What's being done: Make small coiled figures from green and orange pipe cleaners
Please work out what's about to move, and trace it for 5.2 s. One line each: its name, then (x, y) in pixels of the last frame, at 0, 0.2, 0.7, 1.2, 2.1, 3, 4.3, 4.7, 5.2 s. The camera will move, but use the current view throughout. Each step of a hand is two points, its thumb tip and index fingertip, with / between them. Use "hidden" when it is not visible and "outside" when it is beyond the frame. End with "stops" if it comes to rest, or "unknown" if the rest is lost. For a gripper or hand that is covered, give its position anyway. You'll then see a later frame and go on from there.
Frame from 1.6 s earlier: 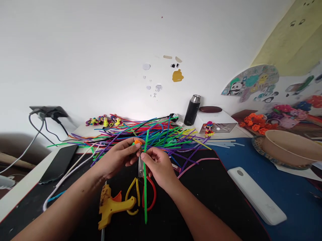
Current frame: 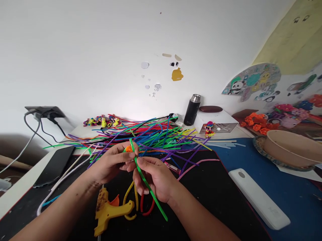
green and orange coiled figure: (128, 149) (129, 150) (127, 140) (131, 141) (132, 138) (132, 142) stops
green pipe cleaner: (144, 179) (144, 180) (148, 178) (154, 171) (153, 168) (151, 161) stops
left hand: (136, 154)/(135, 157) (137, 155)/(136, 158) (132, 143)/(136, 139) (133, 143)/(134, 143) (138, 144)/(135, 136) (132, 139)/(136, 134) (129, 138)/(136, 134) (130, 138)/(136, 135) (131, 140)/(137, 136)
right hand: (137, 156)/(128, 171) (137, 158)/(129, 171) (136, 157)/(134, 165) (145, 147)/(139, 158) (145, 148)/(140, 158) (144, 149)/(139, 159) (141, 151)/(139, 162) (141, 152)/(139, 162) (140, 153)/(138, 163)

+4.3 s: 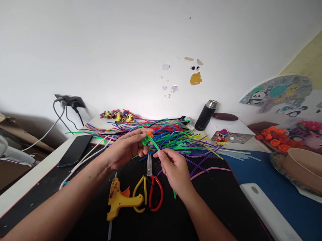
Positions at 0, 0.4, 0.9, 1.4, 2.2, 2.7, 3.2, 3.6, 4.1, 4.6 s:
green and orange coiled figure: (147, 139) (147, 139) (148, 139) (148, 140) (149, 141) (154, 145) (154, 147) (153, 148) (154, 150) (153, 152)
green pipe cleaner: (164, 159) (163, 160) (163, 160) (163, 161) (164, 163) (171, 165) (171, 165) (171, 168) (172, 173) (174, 184)
left hand: (148, 135)/(153, 132) (149, 135)/(154, 133) (150, 137)/(154, 134) (149, 137)/(153, 135) (150, 139)/(153, 135) (156, 145)/(154, 144) (155, 146)/(155, 145) (154, 147)/(154, 145) (154, 148)/(155, 147) (154, 149)/(155, 148)
right hand: (158, 149)/(153, 159) (158, 149)/(153, 159) (156, 151)/(152, 160) (156, 152)/(151, 160) (156, 150)/(154, 156) (157, 150)/(155, 153) (157, 151)/(156, 158) (157, 149)/(156, 157) stops

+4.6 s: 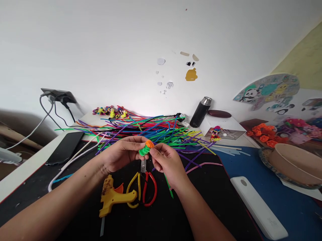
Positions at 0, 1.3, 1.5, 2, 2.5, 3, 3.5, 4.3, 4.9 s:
green and orange coiled figure: (146, 148) (153, 156) (154, 157) (154, 155) (152, 154) (151, 154) (150, 155) (151, 156) (150, 158)
green pipe cleaner: (167, 179) (159, 183) (157, 183) (156, 182) (158, 182) (160, 182) (160, 182) (161, 185) (159, 185)
left hand: (147, 145)/(149, 144) (151, 154)/(154, 151) (151, 154)/(154, 155) (150, 154)/(153, 152) (150, 151)/(154, 150) (151, 152)/(154, 149) (150, 152)/(154, 150) (150, 155)/(154, 151) (148, 157)/(153, 153)
right hand: (149, 147)/(152, 153) (157, 155)/(158, 154) (158, 155)/(158, 154) (157, 154)/(158, 153) (155, 153)/(158, 155) (154, 153)/(159, 155) (154, 154)/(159, 156) (154, 156)/(160, 157) (154, 158)/(161, 158)

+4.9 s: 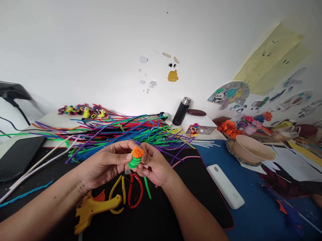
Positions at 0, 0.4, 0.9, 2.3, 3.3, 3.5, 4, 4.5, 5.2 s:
green and orange coiled figure: (136, 157) (136, 157) (136, 153) (134, 144) (134, 145) (134, 146) (133, 146) (133, 146) (131, 152)
green pipe cleaner: (146, 183) (145, 183) (143, 183) (150, 174) (149, 178) (149, 178) (150, 179) (151, 179) (148, 182)
left hand: (134, 156)/(139, 152) (134, 156)/(138, 151) (134, 151)/(138, 149) (135, 143)/(135, 142) (136, 143)/(137, 141) (135, 144)/(136, 142) (134, 144)/(136, 142) (135, 146)/(136, 142) (131, 150)/(134, 144)
right hand: (141, 157)/(146, 157) (140, 156)/(146, 157) (139, 151)/(145, 156) (139, 142)/(139, 146) (136, 144)/(141, 155) (136, 145)/(139, 154) (135, 146)/(140, 155) (137, 144)/(141, 153) (134, 150)/(140, 153)

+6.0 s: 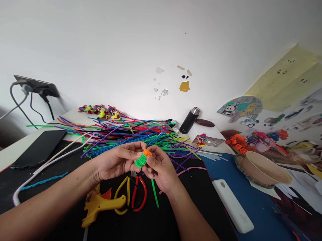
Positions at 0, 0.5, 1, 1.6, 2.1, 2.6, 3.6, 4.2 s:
green and orange coiled figure: (143, 159) (145, 154) (148, 151) (147, 146) (145, 144) (146, 144) (147, 144) (148, 146)
green pipe cleaner: (153, 187) (154, 185) (155, 184) (157, 183) (158, 178) (158, 178) (160, 185) hidden
left hand: (143, 155)/(145, 150) (147, 149)/(145, 150) (150, 159)/(148, 148) (146, 151)/(148, 146) (148, 148)/(147, 143) (150, 148)/(146, 143) (147, 144)/(146, 143) (147, 144)/(146, 152)
right hand: (146, 157)/(146, 155) (148, 151)/(147, 150) (151, 147)/(152, 152) (151, 146)/(149, 150) (151, 146)/(150, 153) (152, 146)/(150, 154) (152, 146)/(150, 155) (151, 146)/(151, 151)

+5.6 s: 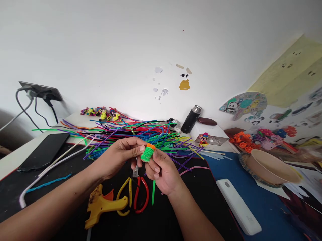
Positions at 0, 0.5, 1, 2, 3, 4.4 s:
green and orange coiled figure: (147, 153) (145, 156) (143, 157) (145, 152) (138, 151) (148, 151)
green pipe cleaner: (153, 187) (153, 189) (152, 189) (154, 185) stops
left hand: (148, 149)/(147, 151) (146, 147)/(142, 152) (145, 139)/(139, 147) (142, 165)/(149, 143) (142, 159)/(149, 148) (151, 160)/(158, 142)
right hand: (153, 150)/(150, 159) (150, 153)/(145, 159) (148, 154)/(143, 159) (148, 149)/(151, 160) (146, 150)/(146, 159) (153, 148)/(151, 161)

